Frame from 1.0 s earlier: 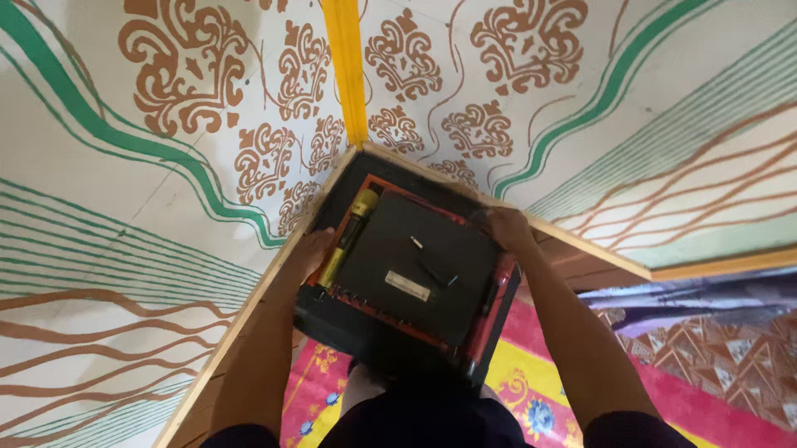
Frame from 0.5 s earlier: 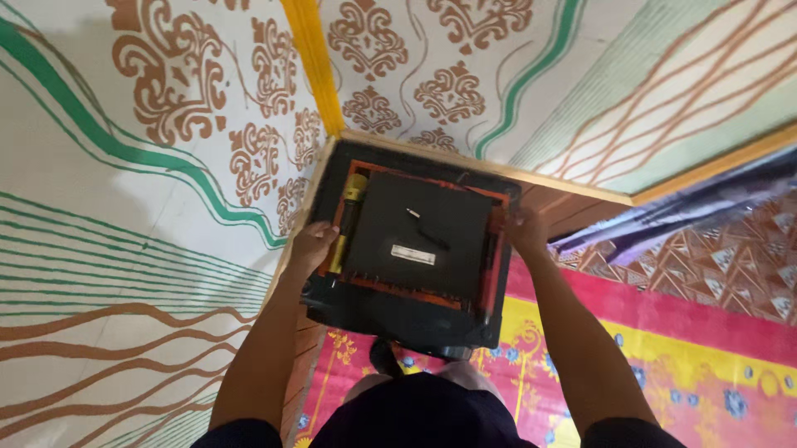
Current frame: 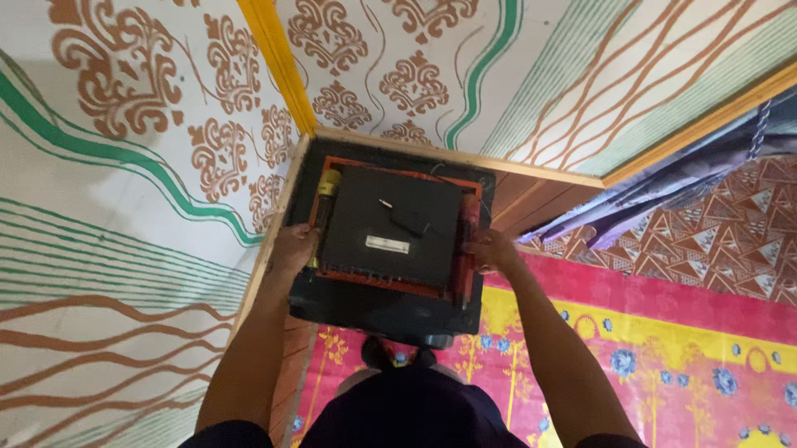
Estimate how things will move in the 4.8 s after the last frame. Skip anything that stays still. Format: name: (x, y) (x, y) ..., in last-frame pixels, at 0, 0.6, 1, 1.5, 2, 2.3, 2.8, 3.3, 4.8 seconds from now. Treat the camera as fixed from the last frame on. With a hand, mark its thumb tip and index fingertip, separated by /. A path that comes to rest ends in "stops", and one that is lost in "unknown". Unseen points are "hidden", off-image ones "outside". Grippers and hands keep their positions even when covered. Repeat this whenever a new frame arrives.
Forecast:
left hand: (316, 231)/(307, 228) (316, 235)/(314, 240) (317, 235)/(317, 242) (317, 218)/(310, 212) (327, 220)/(322, 209) (352, 217)/(349, 204) (417, 234)/(421, 222) (512, 281)/(518, 269) (493, 241)/(474, 236)
right hand: (471, 244)/(471, 240) (458, 244)/(462, 241) (465, 246)/(470, 246) (449, 213)/(455, 207) (407, 236)/(411, 208) (451, 221)/(462, 209) (511, 277)/(515, 276) (585, 369)/(583, 365) (612, 315)/(610, 309)

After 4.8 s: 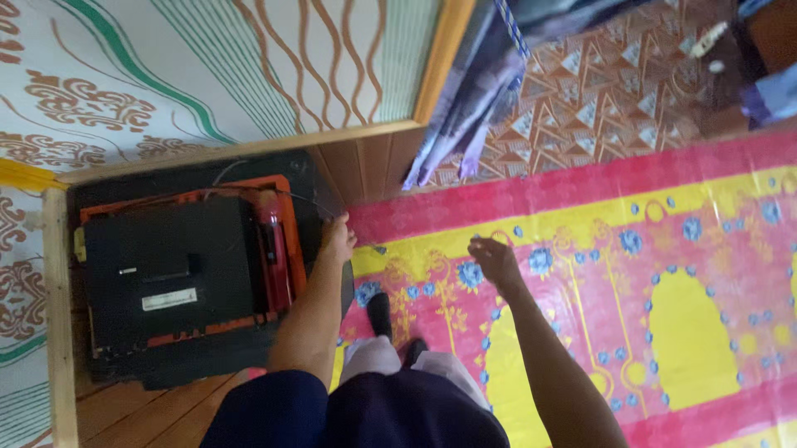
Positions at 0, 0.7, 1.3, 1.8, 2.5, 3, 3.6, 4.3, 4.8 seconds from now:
thin black power cable: (305, 202) (340, 207) (335, 211) (164, 186) (174, 210) (145, 204) (131, 194) (199, 226) (212, 182)
left hand: (349, 212)/(336, 211) (366, 212)/(363, 212) (288, 175)/(297, 173) (155, 226)/(149, 211) (162, 243)/(175, 230) (168, 239)/(169, 228) (142, 242)/(152, 231) (174, 273)/(177, 260) (232, 235)/(213, 207)
right hand: (472, 250)/(473, 241) (426, 231)/(424, 214) (393, 230)/(394, 228) (408, 217)/(408, 213) (246, 191)/(253, 194) (180, 173)/(169, 184) (160, 147)/(141, 159) (222, 200)/(234, 205) (294, 182)/(305, 182)

